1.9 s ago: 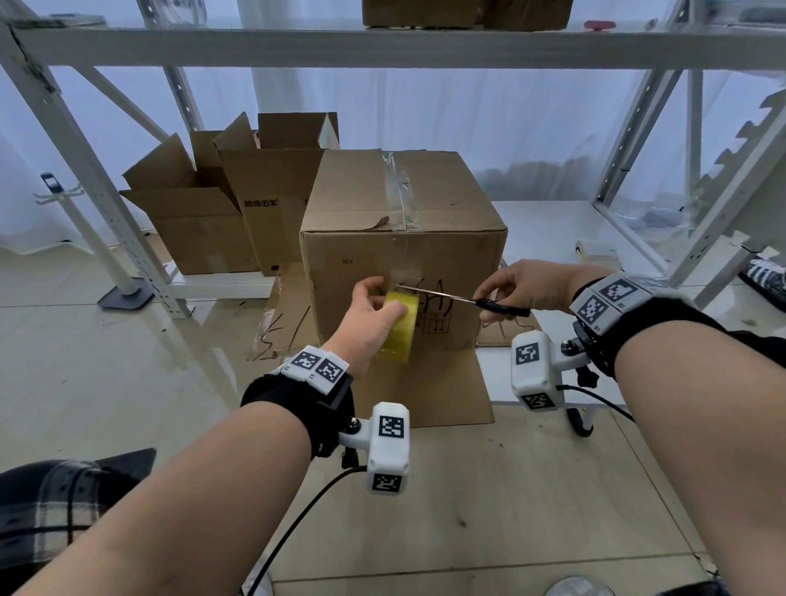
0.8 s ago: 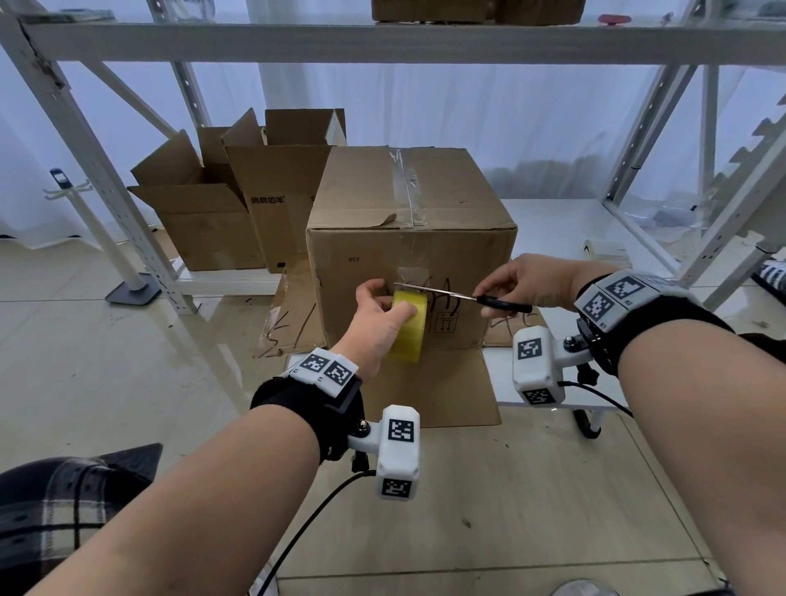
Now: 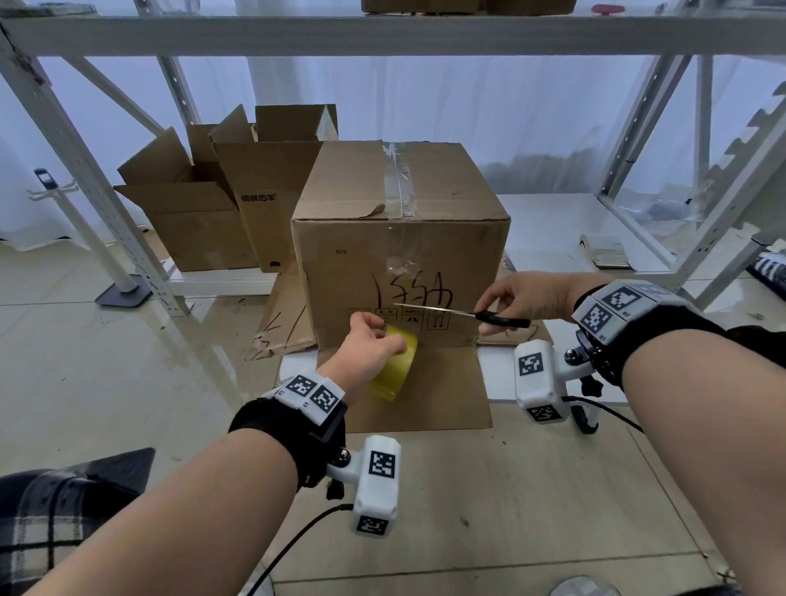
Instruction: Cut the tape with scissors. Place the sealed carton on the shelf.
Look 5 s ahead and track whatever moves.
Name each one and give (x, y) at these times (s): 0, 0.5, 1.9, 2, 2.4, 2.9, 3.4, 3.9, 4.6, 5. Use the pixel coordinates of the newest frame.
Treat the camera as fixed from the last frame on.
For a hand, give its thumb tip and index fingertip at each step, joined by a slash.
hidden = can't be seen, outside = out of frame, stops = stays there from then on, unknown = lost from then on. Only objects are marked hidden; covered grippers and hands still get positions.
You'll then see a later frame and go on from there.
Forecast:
yellow tape roll: (395, 361) (544, 338) hidden hidden hidden (572, 365) stops
black-handled scissors: (474, 316) (618, 345) hidden hidden hidden (612, 355) stops
cardboard carton marked 4551: (400, 256) (400, 256) (397, 247) (396, 249) (395, 252) (395, 254) (394, 253) (388, 250) (267, 182) (252, 176)
left hand: (404, 341)/(381, 321) (542, 360)/(548, 336) (357, 215)/(348, 189) (366, 228)/(360, 201) (371, 240)/(382, 222) (371, 235)/(375, 229) (370, 241)/(381, 229) (302, 204)/(302, 230) outside (400, 72)/(379, 17)
right hand: (477, 333)/(474, 322) (597, 356)/(633, 353) (433, 224)/(449, 190) (429, 231)/(441, 208) (413, 236)/(420, 208) (382, 275)/(399, 226) (393, 304)/(400, 227) (450, 197)/(469, 189) (413, 159)/(401, 160) (409, 256)/(398, 242)

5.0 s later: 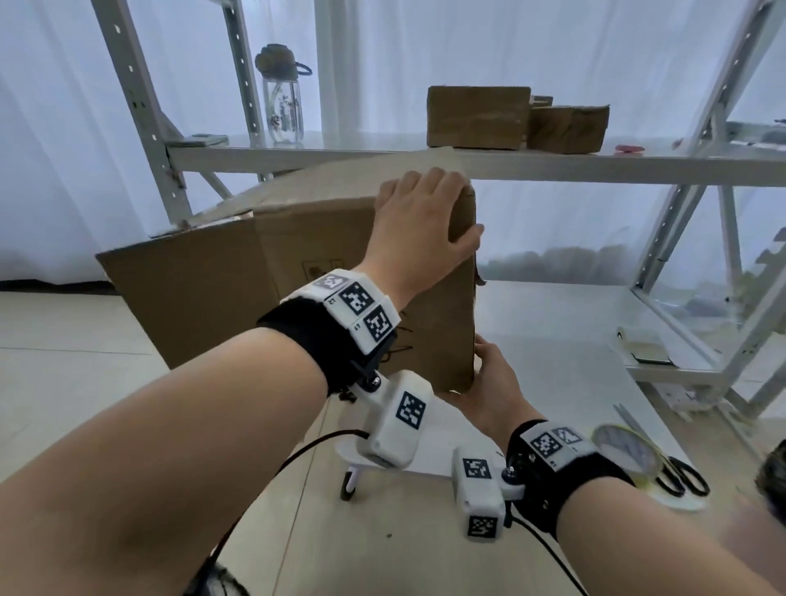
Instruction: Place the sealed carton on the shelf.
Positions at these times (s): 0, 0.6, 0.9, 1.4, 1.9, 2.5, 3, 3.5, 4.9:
cardboard carton marked 4551: (350, 276) (380, 322) (388, 327) (384, 330) (400, 312) (457, 340) (468, 332) (465, 325) (453, 261)
left hand: (478, 220)/(463, 184) (462, 314)/(466, 282) (458, 326)/(464, 302) (305, 326)/(286, 300) (356, 252)/(373, 221) (488, 275)/(533, 254) (381, 266)/(319, 194) (395, 256)/(364, 238) (407, 222)/(405, 220)
right hand: (466, 345)/(455, 331) (493, 338)/(470, 362) (491, 273)/(492, 262) (397, 323)/(404, 281) (412, 285)/(433, 232) (483, 312)/(491, 249) (531, 291)/(569, 236) (523, 294)/(523, 294) (497, 226)/(504, 223)

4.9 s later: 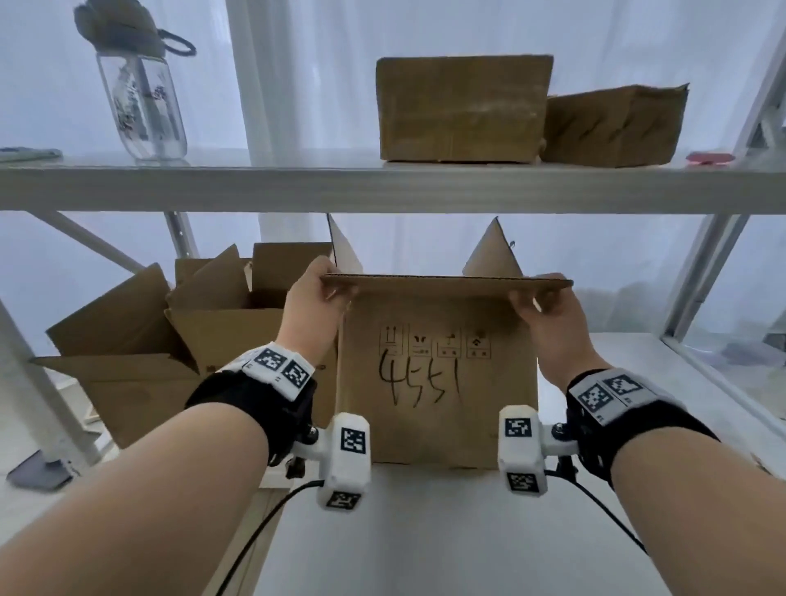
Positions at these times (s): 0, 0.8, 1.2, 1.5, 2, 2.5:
cardboard carton marked 4551: (436, 356) (438, 363) (468, 362) (455, 361) (425, 359) (410, 354)
left hand: (351, 289)/(345, 286) (339, 320)/(349, 322) (411, 301)/(417, 306) (354, 319)/(366, 314) (362, 371)/(371, 374) (361, 321)/(331, 328)
right hand: (510, 292)/(521, 285) (514, 320)/(526, 293) (565, 357)/(567, 329) (522, 345)/(527, 326) (502, 379)/(527, 354) (463, 326)/(494, 339)

